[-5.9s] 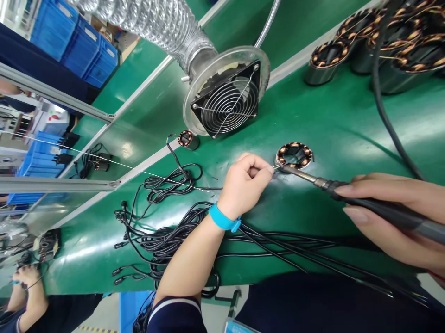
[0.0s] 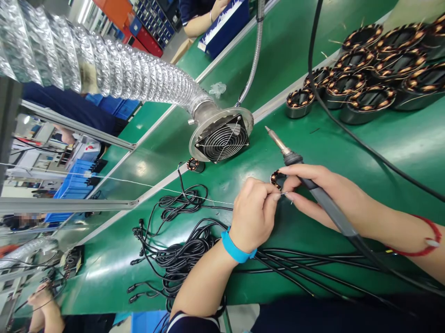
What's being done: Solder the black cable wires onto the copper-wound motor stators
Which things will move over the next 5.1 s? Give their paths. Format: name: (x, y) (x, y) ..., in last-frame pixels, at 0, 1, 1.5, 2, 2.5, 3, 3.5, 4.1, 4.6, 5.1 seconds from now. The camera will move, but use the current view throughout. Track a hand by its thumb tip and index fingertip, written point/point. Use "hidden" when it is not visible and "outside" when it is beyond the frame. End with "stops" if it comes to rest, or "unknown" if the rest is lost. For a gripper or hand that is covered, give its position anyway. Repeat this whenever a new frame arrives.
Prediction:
soldering iron: (311, 186) (294, 177) (338, 203) (340, 212) (341, 212) (339, 208) (315, 195) (293, 183) (283, 182) (281, 185)
copper-wound motor stator: (282, 180) (278, 180) (280, 181) (280, 181) (280, 181) (280, 181) (279, 180) (278, 179) (275, 179) (274, 187)
thin silver solder wire: (163, 189) (166, 193) (168, 195) (175, 194) (177, 194) (178, 193) (174, 193) (179, 183) (149, 203) hidden
left hand: (278, 192)/(278, 198) (262, 189)/(262, 192) (263, 190)/(263, 193) (264, 190)/(263, 193) (263, 189)/(263, 192) (263, 190)/(263, 193) (262, 189)/(264, 193) (270, 186)/(275, 188) (265, 186)/(259, 194) (258, 182)/(265, 193)
right hand: (289, 187)/(279, 173) (274, 180)/(263, 163) (322, 207)/(321, 192) (329, 218)/(326, 205) (331, 219)/(322, 206) (327, 217)/(318, 204) unknown

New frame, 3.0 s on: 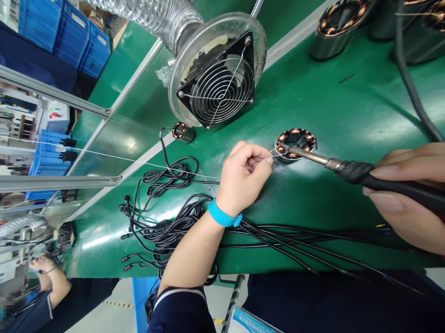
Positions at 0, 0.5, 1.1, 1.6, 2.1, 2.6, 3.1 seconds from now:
soldering iron: (382, 180) (349, 163) (316, 147) (297, 148) (293, 153) (302, 146) (305, 139)
copper-wound motor stator: (295, 145) (294, 145) (293, 144) (285, 146) (280, 156) (284, 164) (288, 166)
thin silver solder wire: (153, 165) (146, 165) (151, 149) (105, 178) hidden hidden hidden
black coiled cable: (168, 179) (166, 180) (166, 178) (162, 189) (176, 205) (190, 227) (184, 206)
left hand: (269, 160)/(268, 163) (267, 158)/(271, 163) (280, 153)/(288, 156) (276, 153)/(263, 165) (263, 149)/(274, 162) (269, 161)/(288, 175) (292, 145)/(289, 159)

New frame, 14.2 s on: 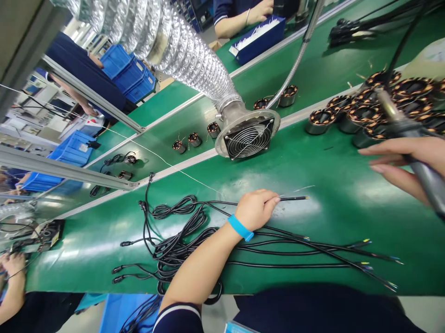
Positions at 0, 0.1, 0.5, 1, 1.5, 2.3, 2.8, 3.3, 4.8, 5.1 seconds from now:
soldering iron: hidden (384, 143) (321, 135) (322, 184) (318, 190) (312, 194) (317, 195) (341, 184) (345, 198) (357, 202)
copper-wound motor stator: (320, 121) (320, 121) (313, 130) (307, 190) (297, 195) (298, 196) (300, 194) (309, 188) (302, 188) (303, 190)
thin silver solder wire: (198, 182) (195, 183) (188, 179) (180, 193) (199, 186) (199, 193) (202, 193) (206, 177) (190, 195) (188, 189)
black coiled cable: (175, 207) (174, 208) (173, 210) (174, 206) (177, 205) (188, 199) (189, 200) (190, 200) (187, 202) (183, 203)
left hand: (276, 198)/(279, 203) (273, 197)/(276, 194) (285, 211)/(281, 216) (267, 186)/(264, 187) (278, 198)/(278, 201) (287, 200)/(278, 210) (292, 213)/(285, 219) (292, 227)/(289, 224) (318, 207)/(295, 212) (277, 191)/(276, 195)

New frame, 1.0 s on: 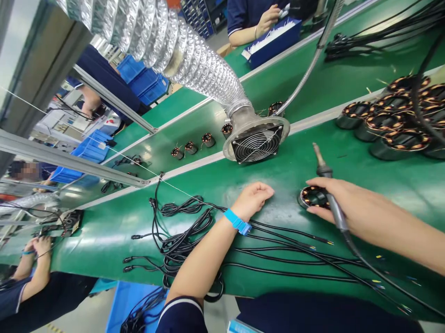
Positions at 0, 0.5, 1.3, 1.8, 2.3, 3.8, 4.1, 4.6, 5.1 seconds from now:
soldering iron: (331, 194) (326, 200) (319, 204) (324, 205) (350, 196) (351, 211) (364, 216) (365, 232) (364, 235)
copper-wound motor stator: (314, 199) (304, 203) (304, 205) (307, 202) (316, 198) (309, 198) stops
thin silver solder wire: (188, 194) (206, 189) (205, 195) (208, 196) (212, 180) (197, 197) (195, 191) (198, 193) (200, 190)
black coiled cable: (182, 206) (184, 205) (195, 201) (196, 202) (196, 202) (194, 203) (190, 204) (193, 203) (195, 202)
left hand: (273, 192)/(270, 193) (284, 205)/(285, 208) (292, 208)/(283, 218) (297, 222)/(290, 227) (297, 235)/(294, 232) (323, 218)/(300, 220) (283, 198)/(282, 202) stops
right hand: (309, 203)/(308, 182) (302, 209)/(297, 190) (306, 213)/(295, 197) (306, 209)/(298, 196) (326, 201)/(314, 181) (316, 211)/(316, 193) (335, 211)/(324, 190) (346, 233)/(343, 228) (344, 233)/(342, 224)

